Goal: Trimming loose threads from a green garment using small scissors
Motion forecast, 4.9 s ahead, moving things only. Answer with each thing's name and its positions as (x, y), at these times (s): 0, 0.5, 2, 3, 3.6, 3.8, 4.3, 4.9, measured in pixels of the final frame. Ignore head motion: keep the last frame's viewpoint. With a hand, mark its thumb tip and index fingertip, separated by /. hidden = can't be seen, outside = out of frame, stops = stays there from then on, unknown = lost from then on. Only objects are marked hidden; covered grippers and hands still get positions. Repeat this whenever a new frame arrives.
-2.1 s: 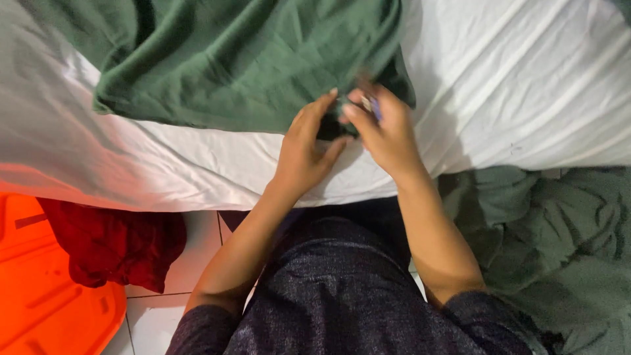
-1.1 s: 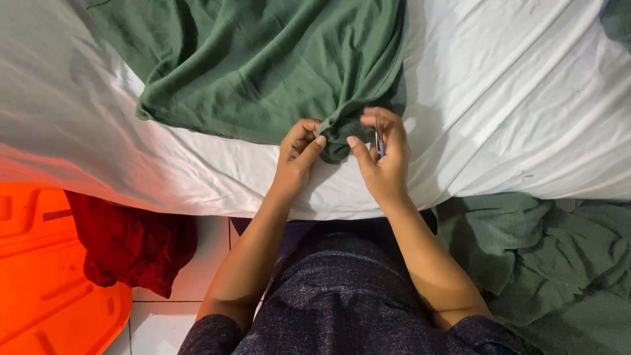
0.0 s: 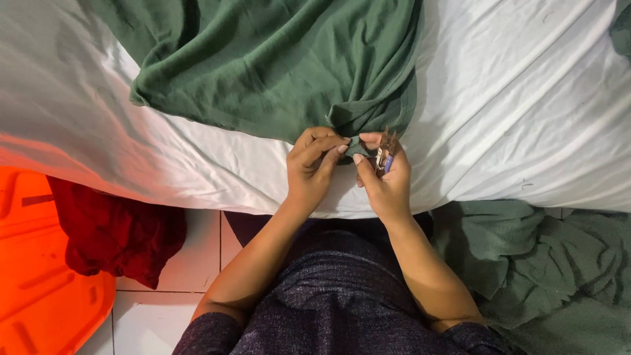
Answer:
green garment: (276, 51) (276, 58) (279, 61) stops
small thread snips with purple handle: (385, 153) (381, 152) (368, 186) (386, 184) (376, 199) (379, 196) stops
left hand: (344, 144)/(347, 139) (345, 146)/(347, 146) (352, 155)/(357, 157) (360, 160)/(367, 168) (362, 161)/(367, 169) (365, 165)/(369, 173) (370, 172)/(371, 184) (367, 174)/(368, 185)
right hand: (360, 153)/(364, 137) (360, 149)/(363, 141) (377, 185)/(356, 196) (395, 180)/(375, 192) (385, 202)/(364, 213) (387, 195)/(365, 207) (391, 190)/(369, 198) (392, 192)/(371, 202)

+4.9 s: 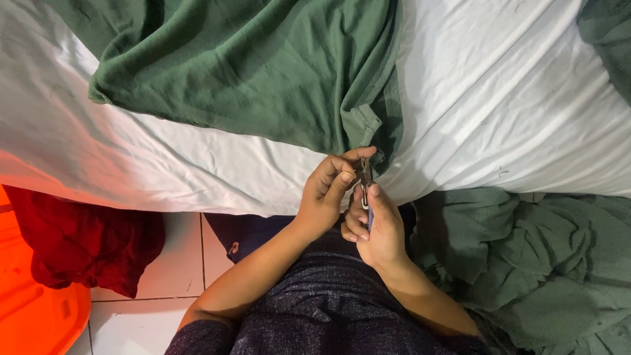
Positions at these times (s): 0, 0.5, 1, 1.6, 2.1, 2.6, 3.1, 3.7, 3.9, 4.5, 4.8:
small thread snips with purple handle: (366, 188) (364, 189) (368, 190) (415, 188) (418, 160) (401, 171) (391, 194) (399, 187) (403, 182) (400, 199) (368, 194)
left hand: (350, 169)/(351, 180) (350, 172)/(349, 184) (348, 172)/(349, 184) (345, 172)/(348, 182) (367, 216)/(357, 207) (372, 174)/(366, 169) (341, 165)/(347, 175) (354, 170)/(354, 176) (356, 171)/(356, 176) (355, 162)/(360, 167) (354, 162)/(357, 169)
right hand: (376, 186)/(355, 197) (373, 187)/(356, 202) (377, 188)/(357, 200) (392, 192)/(393, 186) (401, 162)/(392, 159) (378, 173)/(376, 164) (367, 183)/(375, 178) (370, 179)/(376, 175) (376, 178)/(381, 173) (402, 201)/(383, 196) (376, 200)/(355, 203)

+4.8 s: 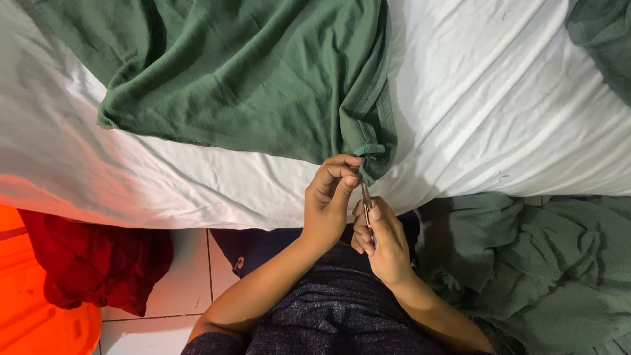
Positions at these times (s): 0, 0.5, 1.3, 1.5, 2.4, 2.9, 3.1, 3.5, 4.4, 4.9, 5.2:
green garment: (247, 71) (249, 71) (254, 72) (252, 72) (253, 76) (258, 75) (256, 75) (253, 76) (250, 70) (257, 89) (251, 72)
small thread snips with purple handle: (367, 204) (360, 195) (438, 176) (419, 162) (396, 167) (397, 172) (404, 171) (401, 174) (460, 205) (446, 173) (445, 180)
left hand: (351, 174)/(354, 181) (348, 177)/(350, 187) (342, 190)/(340, 202) (354, 186)/(354, 170) (364, 176)/(359, 162) (357, 175)/(357, 173) (354, 175)/(351, 173) (359, 180)/(352, 177) (342, 171)/(342, 174) (342, 175)/(338, 177) (341, 173)/(344, 161)
right hand: (375, 210)/(354, 214) (370, 201)/(348, 207) (420, 179)/(415, 173) (397, 157)/(405, 150) (376, 168)/(378, 158) (379, 177)/(378, 167) (377, 175)/(382, 168) (365, 177)/(378, 174) (449, 191)/(450, 170) (430, 165)/(435, 137) (433, 164)/(438, 133)

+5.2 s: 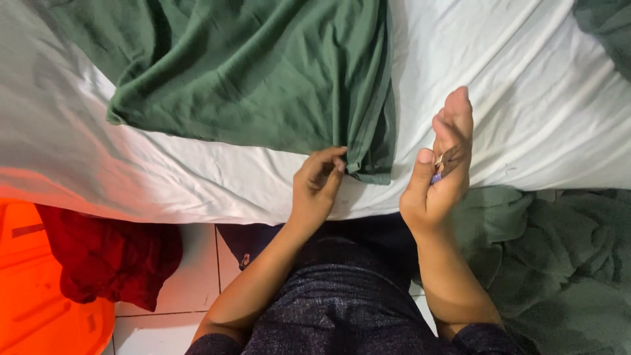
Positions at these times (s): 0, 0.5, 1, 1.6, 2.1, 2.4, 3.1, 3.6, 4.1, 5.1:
green garment: (250, 65) (248, 58) (247, 54) (248, 49) (251, 57) (248, 54) (245, 51) (243, 49) (248, 57) (256, 66)
small thread snips with purple handle: (443, 166) (437, 166) (431, 168) (422, 175) (401, 167) (397, 163) (388, 166) (449, 193) (386, 174) (376, 202)
left hand: (342, 165)/(345, 153) (357, 171)/(356, 160) (362, 173)/(360, 164) (358, 168)/(355, 169) (346, 165)/(347, 169) (354, 173)/(349, 160) (353, 168)/(350, 169) (352, 170)/(352, 173) (351, 168)/(351, 169) (363, 158)/(365, 164)
right hand: (430, 150)/(435, 119) (424, 148)/(429, 119) (420, 153)/(423, 126) (414, 160)/(414, 137) (383, 157)/(386, 156) (373, 168)/(377, 159) (377, 158)/(376, 156) (436, 183)/(443, 155) (363, 173)/(377, 160) (382, 200)/(361, 199)

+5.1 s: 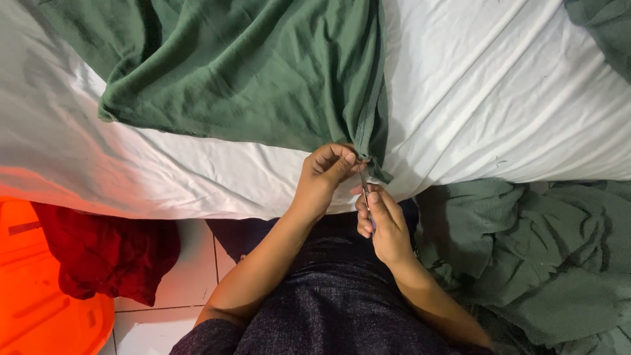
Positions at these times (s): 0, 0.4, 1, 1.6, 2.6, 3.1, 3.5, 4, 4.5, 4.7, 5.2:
green garment: (245, 63) (243, 59) (238, 54) (231, 46) (239, 57) (239, 61) (238, 62) (237, 64) (239, 66) (237, 65) (242, 75)
small thread snips with purple handle: (367, 196) (366, 181) (362, 176) (359, 167) (365, 172) (363, 172) (363, 170) (364, 173) (369, 179) (366, 172) (424, 168)
left hand: (353, 154)/(356, 160) (359, 159)/(360, 165) (357, 153)/(359, 162) (351, 152)/(349, 167) (359, 151)/(360, 163) (355, 149)/(355, 162) (352, 152)/(353, 162) (350, 155)/(350, 164) (345, 161)/(344, 170) (342, 165)/(342, 172) (330, 177)/(330, 184)
right hand: (373, 195)/(353, 194) (376, 179)/(355, 191) (371, 169)/(352, 180) (364, 166)/(353, 184) (376, 164)/(354, 178) (373, 163)/(352, 179) (370, 164)/(355, 183) (372, 163)/(356, 183) (376, 163)/(361, 187) (375, 164)/(360, 187) (403, 170)/(398, 166)

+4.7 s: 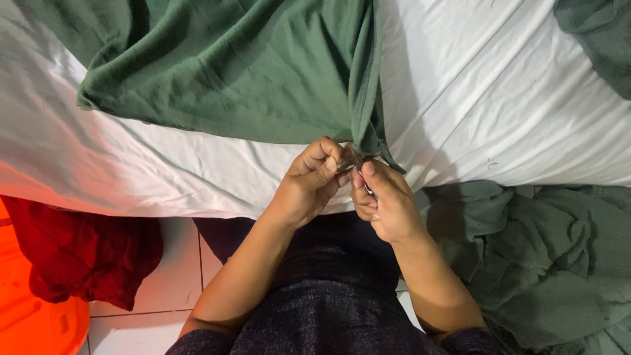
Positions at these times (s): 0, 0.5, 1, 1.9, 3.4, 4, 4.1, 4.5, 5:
green garment: (233, 55) (237, 66) (245, 68) (248, 68) (247, 55) (248, 60) stops
small thread snips with purple handle: (361, 172) (418, 169) (405, 141) (392, 158) (370, 184) (420, 194) (443, 170) (425, 154) (417, 161)
left hand: (338, 162)/(337, 169) (325, 174)/(325, 182) (327, 231)/(317, 232) (359, 157)/(361, 160) (358, 159)/(360, 168) (350, 173)/(349, 182) (341, 183)/(340, 193) (334, 216)/(329, 205) (353, 163)/(349, 155)
right hand: (370, 163)/(354, 187) (398, 170)/(393, 166) (389, 145)/(397, 165) (383, 155)/(377, 161) (381, 177)/(358, 190) (430, 182)/(408, 172) (426, 168)/(421, 161) (394, 157)/(397, 151) (388, 160)/(385, 155)

